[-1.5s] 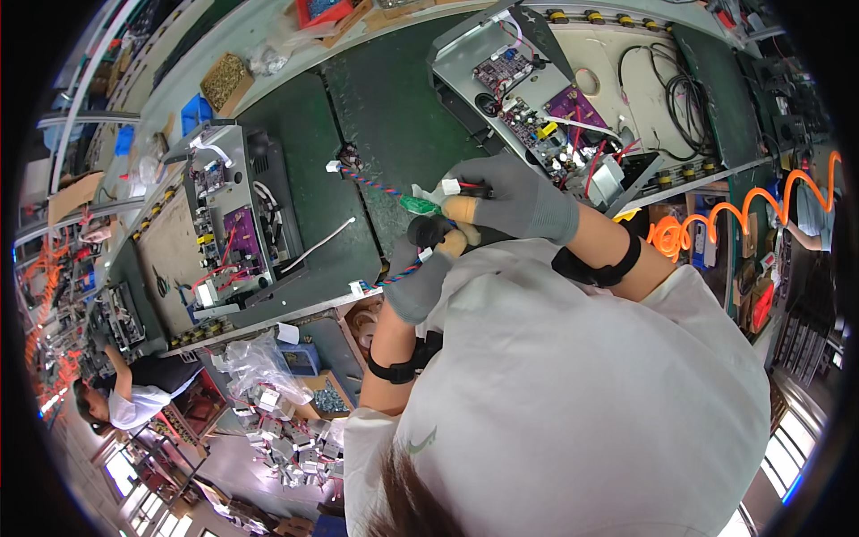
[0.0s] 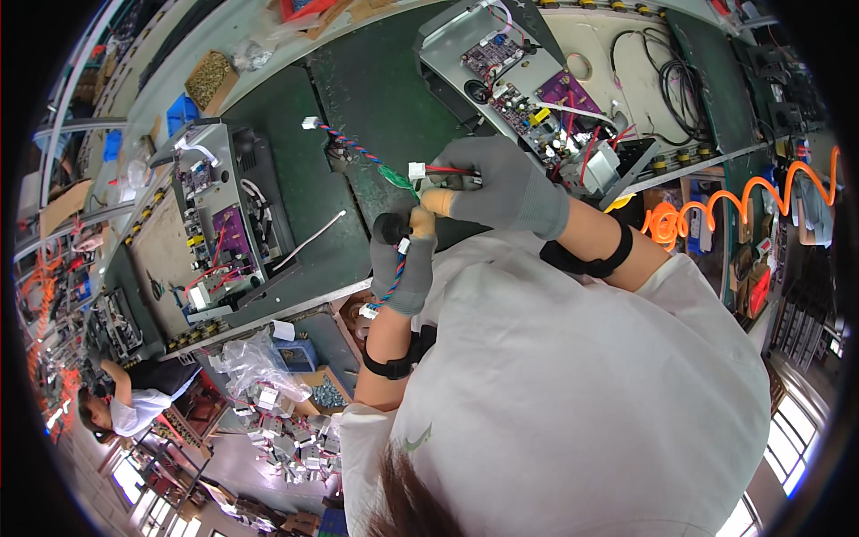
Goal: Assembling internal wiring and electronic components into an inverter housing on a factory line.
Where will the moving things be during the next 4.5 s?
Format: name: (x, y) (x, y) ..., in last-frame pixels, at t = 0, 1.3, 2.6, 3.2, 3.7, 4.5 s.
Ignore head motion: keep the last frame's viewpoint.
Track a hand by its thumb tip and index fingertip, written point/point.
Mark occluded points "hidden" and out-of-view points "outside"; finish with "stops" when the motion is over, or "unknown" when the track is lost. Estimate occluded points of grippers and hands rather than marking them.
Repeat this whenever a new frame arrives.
twisted multicolour wire harness with black ferrite ring: (393, 228) (433, 208) (362, 198) (390, 180) (432, 177) (611, 287)
crumpled green tape with white label: (399, 181) (460, 154) (430, 177) (407, 179) (448, 183) (613, 289)
short red and black cable with white connector: (436, 170) (465, 142) (466, 161) (467, 199) (529, 226) (640, 316)
left hand: (424, 225)/(420, 205) (423, 203)/(417, 183) (390, 185)/(403, 178) (422, 185)/(424, 183) (453, 202)/(436, 200) (620, 301)/(619, 282)
right hand: (434, 201)/(442, 182) (472, 146)/(484, 156) (459, 182)/(457, 186) (457, 225)/(453, 204) (521, 229)/(518, 222) (632, 328)/(631, 315)

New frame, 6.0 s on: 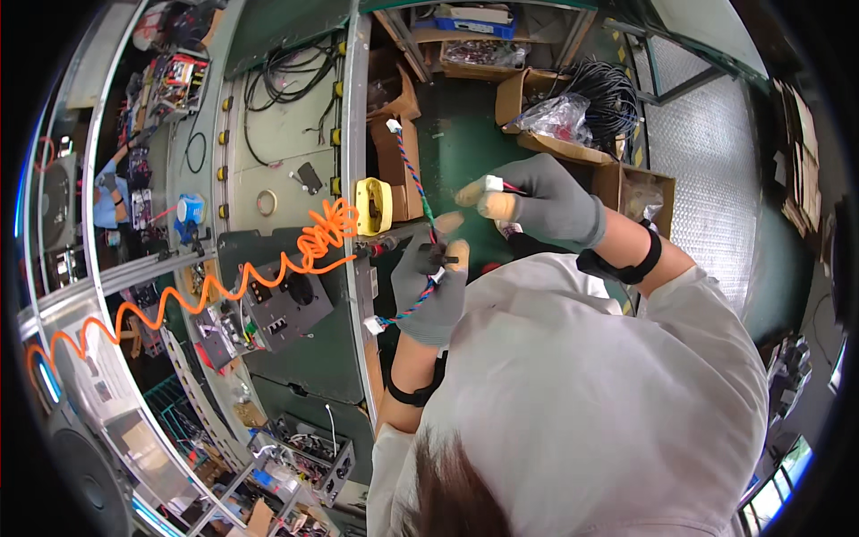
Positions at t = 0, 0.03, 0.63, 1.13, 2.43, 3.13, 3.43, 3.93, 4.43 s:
twisted multicolour wire harness with black ferrite ring: (431, 258) (430, 264) (364, 335) (372, 343) (331, 327) (373, 311) (378, 276) (414, 222) (458, 199)
short red and black cable with white connector: (507, 187) (490, 192) (378, 270) (374, 282) (383, 279) (395, 260) (449, 217) hidden hidden
small green tape scrap: (428, 212) (426, 217) (356, 269) (350, 290) (365, 302) hidden hidden hidden hidden
left hand: (458, 250)/(449, 231) (453, 256)/(443, 235) (366, 308)/(353, 299) (358, 318)/(340, 309) (346, 316)/(352, 300) (391, 296)/(372, 287) (423, 266)/(401, 253) (446, 220)/(434, 211) (490, 207)/(478, 203)
right hand: (489, 206)/(476, 200) (468, 217)/(458, 206) (362, 290)/(353, 281) (360, 305)/(364, 293) (376, 309)/(388, 297) (377, 284)/(397, 284) (438, 237)/(440, 241) (666, 195)/(670, 196) (677, 214)/(679, 219)

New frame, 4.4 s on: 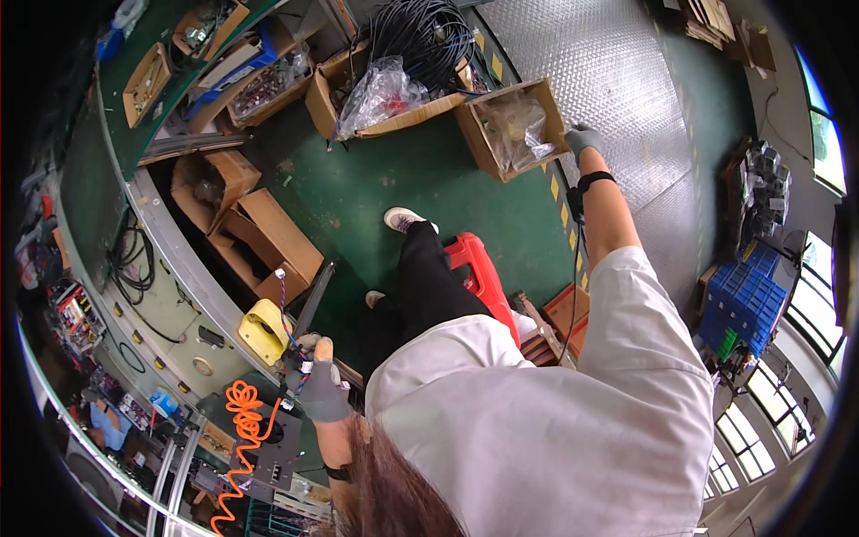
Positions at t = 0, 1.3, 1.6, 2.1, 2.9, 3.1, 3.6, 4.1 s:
twisted multicolour wire harness with black ferrite ring: (294, 360) (352, 484) (354, 499) (330, 493) (327, 470) stops
short red and black cable with white connector: hidden (349, 487) (340, 501) (306, 481) (254, 441) (253, 439) stops
left hand: (323, 344)/(314, 340) (344, 477)/(342, 473) (346, 495)/(344, 491) (323, 491)/(322, 486) (321, 467)/(323, 465) stops
right hand: (563, 128)/(568, 129) (345, 482)/(342, 477) (342, 500)/(337, 500) (321, 498)/(316, 501) (253, 446)/(245, 438) (250, 442)/(242, 435) stops

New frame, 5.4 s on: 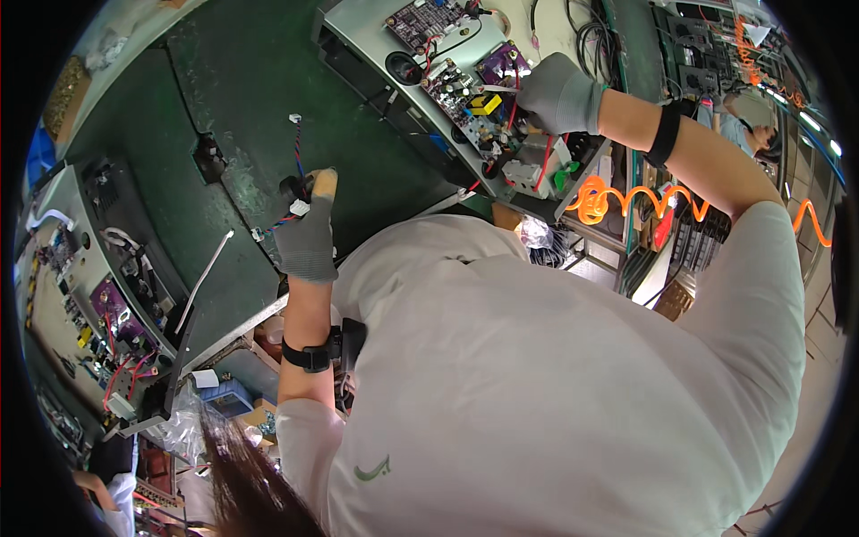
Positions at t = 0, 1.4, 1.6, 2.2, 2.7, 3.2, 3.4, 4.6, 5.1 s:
twisted multicolour wire harness with black ferrite ring: (295, 189) (295, 212) (295, 222) (349, 192) (335, 193) hidden hidden (267, 251) (260, 224)
crumpled green tape with white label: (564, 173) (561, 152) (541, 196) (506, 264) (512, 322) (515, 300) hidden hidden hidden
left hand: (331, 176)/(327, 182) (321, 209)/(316, 200) (325, 216)/(319, 212) (371, 185)/(368, 211) (355, 173)/(353, 199) (332, 181)/(330, 199) (287, 193)/(293, 208) (279, 235)/(293, 232) (272, 205)/(288, 204)
right hand: (543, 112)/(537, 103) (573, 157)/(578, 144) (592, 158)/(592, 148) (520, 268)/(520, 265) (519, 323)/(513, 327) (519, 339)/(517, 341) (507, 327)/(504, 326) (536, 132)/(535, 126) (553, 122)/(551, 121)

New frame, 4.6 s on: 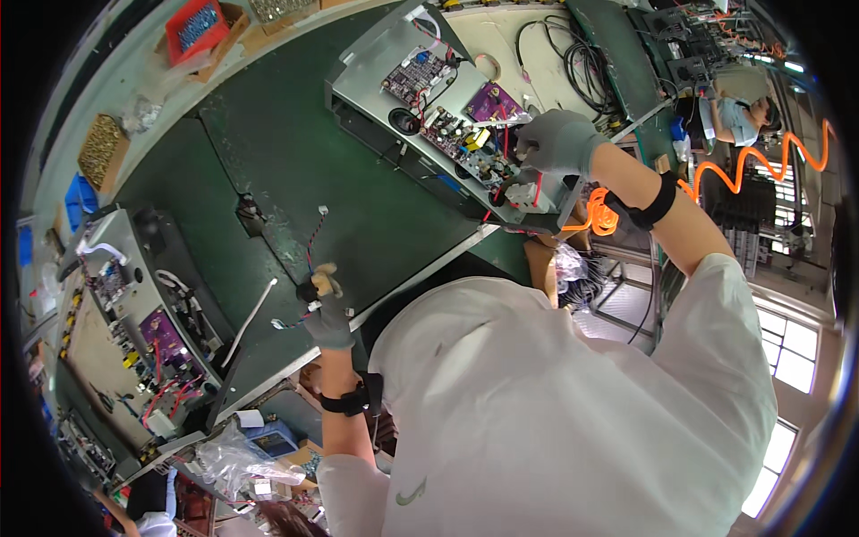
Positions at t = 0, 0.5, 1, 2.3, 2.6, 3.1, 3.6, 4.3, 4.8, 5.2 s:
twisted multicolour wire harness with black ferrite ring: (309, 291) (302, 268) (317, 255) hidden hidden (296, 292) (289, 309) stops
short red and black cable with white connector: hidden hidden (528, 167) (519, 201) (519, 197) hidden hidden hidden (506, 165) (505, 167)
left hand: (319, 276)/(331, 274) (311, 251)/(325, 250) (329, 238)/(345, 238) (355, 268)/(343, 257) (342, 271)/(337, 261) (306, 274)/(321, 277) (294, 290)/(309, 287) (294, 288)/(308, 282) stops
right hand: (533, 157)/(533, 152) (546, 145)/(546, 145) (545, 161)/(547, 161) (554, 202)/(545, 181) (551, 198)/(536, 169) (518, 162)/(510, 151) (522, 155)/(502, 127) (526, 158)/(520, 152) stops

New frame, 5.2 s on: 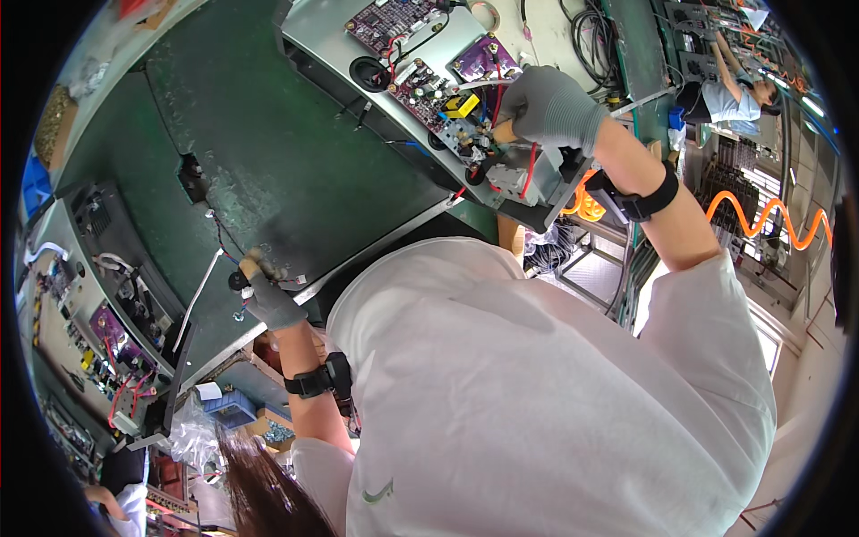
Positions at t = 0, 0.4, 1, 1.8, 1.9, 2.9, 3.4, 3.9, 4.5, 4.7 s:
twisted multicolour wire harness with black ferrite ring: (239, 279) (241, 274) (241, 271) (230, 276) (228, 282) (278, 293) (476, 266) (427, 274) (371, 247) (361, 224)
short red and black cable with white connector: (491, 137) (491, 137) (488, 141) (510, 134) (510, 134) (510, 134) hidden hidden hidden hidden
left hand: (243, 258)/(262, 251) (246, 252)/(263, 245) (247, 250)/(264, 242) (240, 250)/(258, 242) (235, 256)/(255, 245) (290, 245)/(290, 237) (443, 249)/(465, 221) (413, 267)/(416, 236) (399, 232)/(391, 208) (394, 226)/(376, 223)
right hand: (511, 127)/(511, 117) (516, 129)/(510, 121) (514, 136)/(506, 132) (536, 82)/(536, 77) (557, 77)/(557, 75) (574, 82)/(567, 79) (546, 115)/(484, 117) (520, 124)/(455, 157) (398, 280)/(369, 214) (391, 247)/(375, 217)

